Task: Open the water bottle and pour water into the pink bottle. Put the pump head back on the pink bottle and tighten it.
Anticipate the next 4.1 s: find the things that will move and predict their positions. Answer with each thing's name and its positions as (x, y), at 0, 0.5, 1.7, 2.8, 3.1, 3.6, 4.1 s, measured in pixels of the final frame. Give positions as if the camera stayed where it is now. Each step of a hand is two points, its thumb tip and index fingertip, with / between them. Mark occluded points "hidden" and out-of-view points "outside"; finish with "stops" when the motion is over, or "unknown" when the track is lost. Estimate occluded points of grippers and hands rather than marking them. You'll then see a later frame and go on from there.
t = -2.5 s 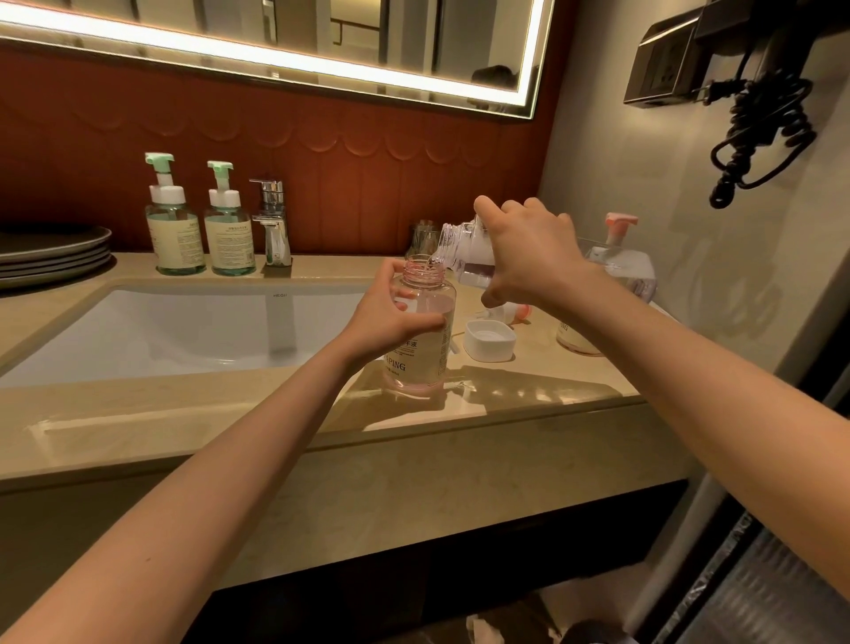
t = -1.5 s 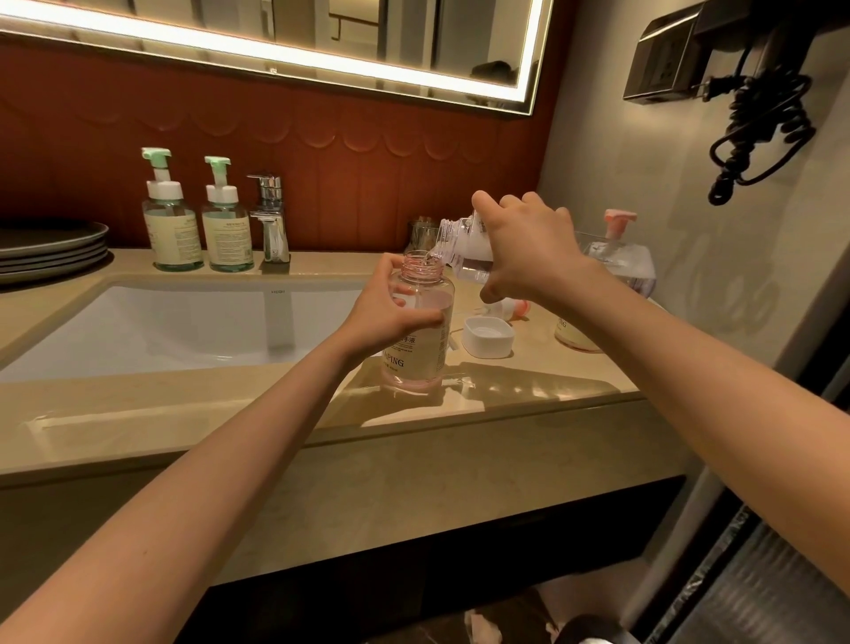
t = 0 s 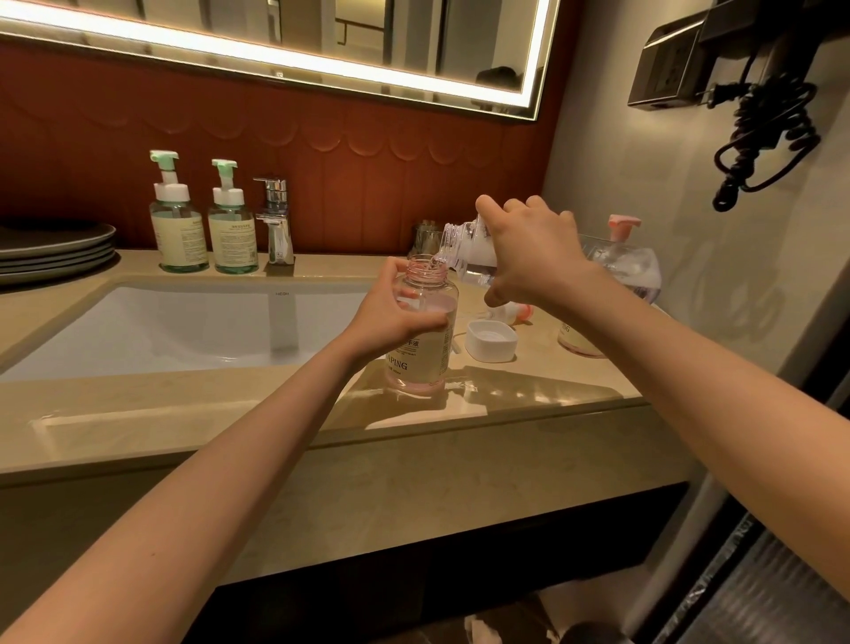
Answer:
pink soap bottle: (421, 336) (422, 336) (422, 336) (446, 338) stops
clear water bottle: (546, 260) (547, 258) (529, 292) (557, 304) (562, 310) (565, 310) (565, 290)
left hand: (450, 315)/(421, 268) (451, 313)/(423, 266) (449, 315)/(422, 266) (481, 317)/(446, 269) (474, 275)/(444, 266) (423, 246)/(449, 271) (426, 225)/(452, 264)
right hand: (481, 297)/(475, 211) (482, 299)/(476, 210) (474, 311)/(492, 246) (519, 271)/(577, 245) (532, 273)/(610, 231) (558, 229)/(590, 189) (478, 244)/(495, 251)

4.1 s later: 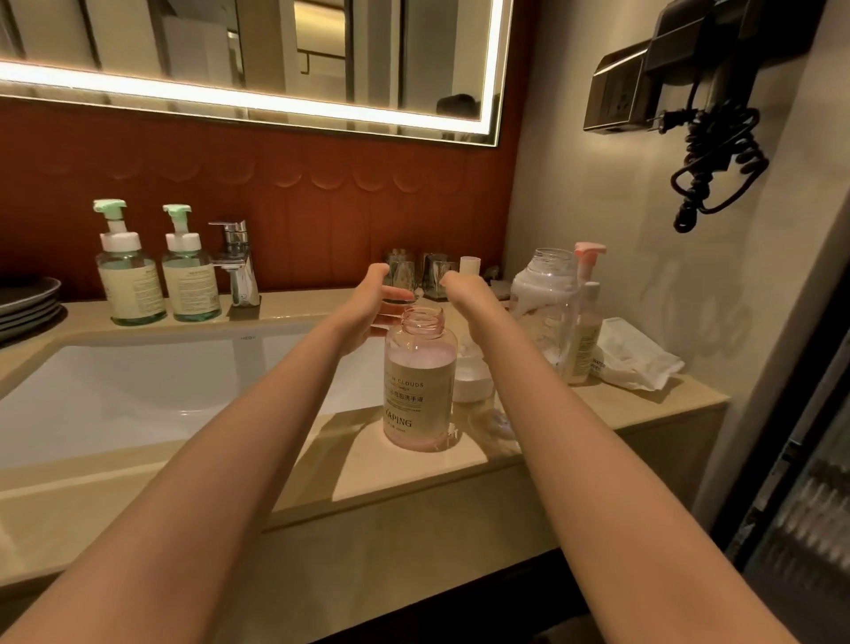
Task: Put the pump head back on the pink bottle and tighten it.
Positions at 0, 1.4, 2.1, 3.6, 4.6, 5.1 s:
pink and white pump head: hidden (419, 253) (443, 152) (422, 305) stops
left hand: (390, 266)/(421, 303) (399, 232)/(421, 242) (448, 154)/(449, 144) (434, 353)/(428, 310) (445, 362)/(445, 315) (442, 365)/(440, 324)
right hand: (445, 282)/(464, 286) (429, 242)/(422, 231) (438, 130)/(428, 118) (416, 311)/(432, 295) (402, 307)/(423, 289) (403, 318)/(418, 283)

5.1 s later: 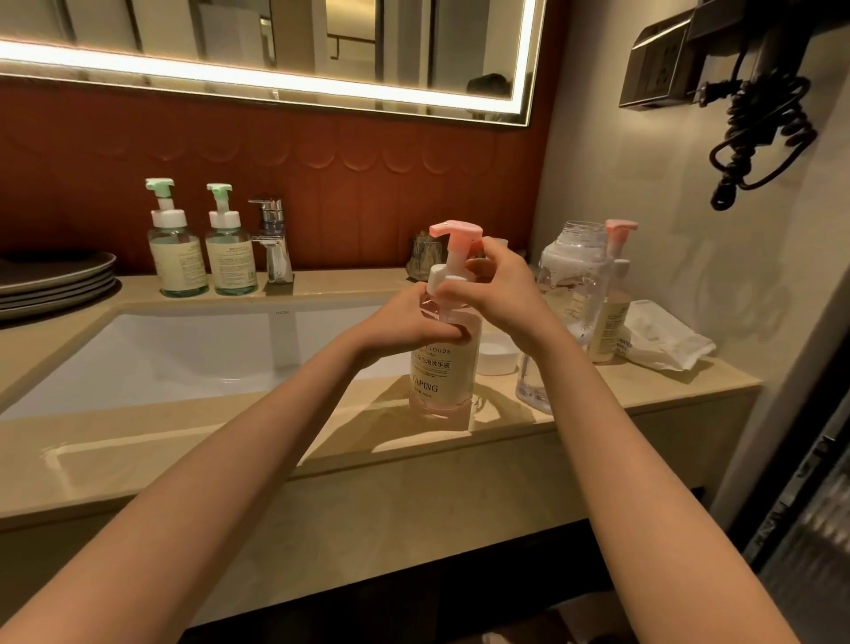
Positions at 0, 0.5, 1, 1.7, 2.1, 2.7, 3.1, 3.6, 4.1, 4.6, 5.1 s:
pink soap bottle: (444, 357) (443, 360) (443, 364) (436, 359) (437, 359) (437, 360) (438, 360) (427, 357) (355, 298) (348, 273) (337, 266)
pink and white pump head: (452, 271) (450, 271) (452, 269) (444, 270) (442, 275) (443, 276) (443, 276) (429, 269) (358, 227) (348, 218) (337, 221)
left hand: (469, 334)/(468, 297) (470, 337)/(474, 293) (467, 334)/(465, 297) (477, 325)/(435, 293) (477, 330)/(440, 298) (473, 332)/(432, 290) (469, 333)/(435, 296) (442, 313)/(415, 290) (388, 266)/(362, 257) (371, 252)/(358, 240) (329, 241)/(317, 245)
right hand: (433, 287)/(448, 254) (420, 279)/(454, 248) (427, 278)/(448, 286) (411, 287)/(423, 273) (421, 283)/(450, 260) (413, 282)/(450, 277) (413, 286)/(424, 280) (405, 271)/(431, 270) (365, 317)/(383, 287) (333, 279)/(364, 260) (327, 265)/(353, 257)

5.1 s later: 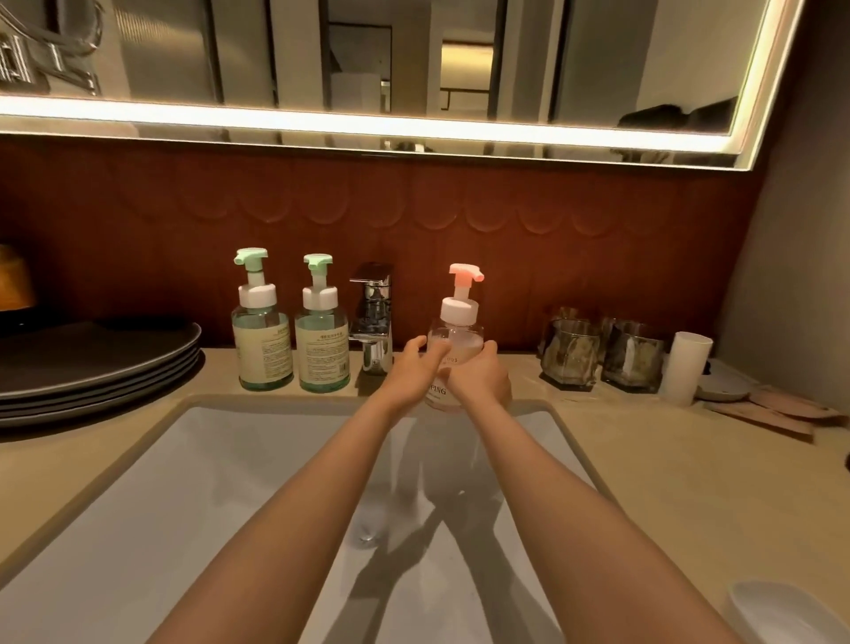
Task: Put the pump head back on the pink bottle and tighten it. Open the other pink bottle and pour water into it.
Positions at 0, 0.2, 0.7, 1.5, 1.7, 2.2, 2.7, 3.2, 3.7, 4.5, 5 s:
pink soap bottle: (453, 365) (447, 358) (444, 348) stops
pink and white pump head: (460, 304) (451, 300) (445, 295) stops
pink soap bottle: outside outside outside outside outside outside outside outside (803, 430) (485, 603) (448, 556)
pink and white pump head: outside outside outside outside outside outside outside outside (800, 276) (503, 358) (487, 399)
left hand: (449, 338)/(428, 333) (439, 330)/(440, 331) (434, 328)/(427, 338) (526, 329)/(527, 339) (625, 331)/(645, 351) outside outside outside outside/(758, 328) (569, 614)/(540, 475) (524, 521)/(456, 462)
right hand: (441, 364)/(476, 352) (428, 361)/(469, 348) (427, 363)/(463, 349) (561, 366)/(568, 337) (643, 338)/(650, 307) outside outside outside (808, 208)/(839, 178) (445, 411)/(477, 358) (410, 449)/(453, 411)

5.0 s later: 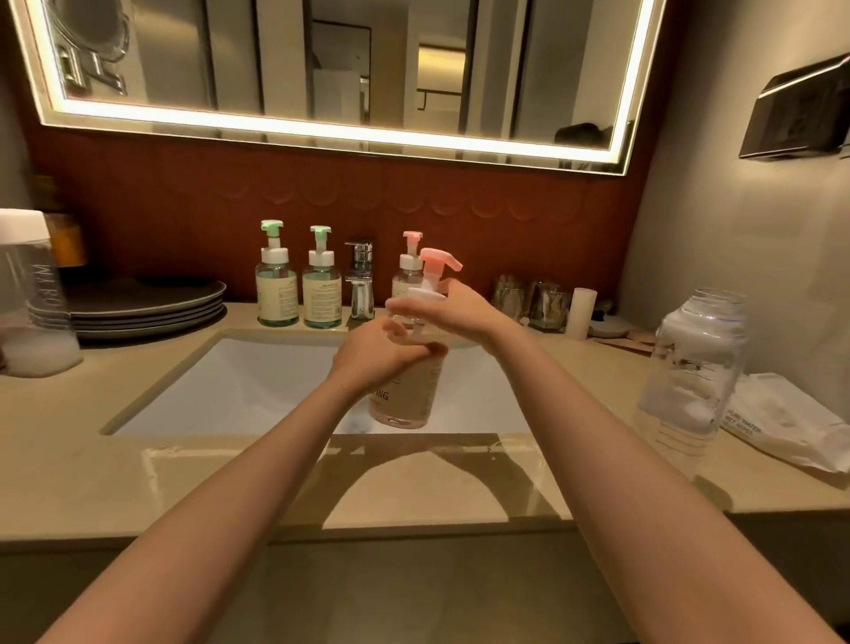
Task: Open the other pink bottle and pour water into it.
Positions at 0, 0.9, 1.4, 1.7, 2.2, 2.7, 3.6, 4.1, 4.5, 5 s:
pink soap bottle: (408, 374) (420, 383) (418, 376) (427, 372) (420, 373) (436, 353) (457, 364) (461, 375) (466, 375) (495, 378)
pink and white pump head: (429, 292) (439, 296) (439, 294) (445, 293) (489, 241) (534, 205) (525, 373) (538, 372) (540, 373) (557, 375)
left hand: (444, 344)/(413, 332) (451, 345)/(422, 339) (448, 342)/(414, 332) (456, 342)/(424, 332) (456, 347)/(428, 338) (472, 334)/(429, 326) (490, 346)/(459, 332) (497, 358)/(463, 339) (502, 356)/(467, 338) (536, 359)/(498, 338)
right hand: (388, 302)/(411, 299) (415, 301)/(435, 310) (411, 299)/(444, 298) (410, 295)/(444, 302) (476, 230)/(497, 227) (515, 202)/(547, 188) (526, 371)/(528, 355) (549, 378)/(546, 355) (533, 378)/(546, 347) (568, 281)/(566, 250)

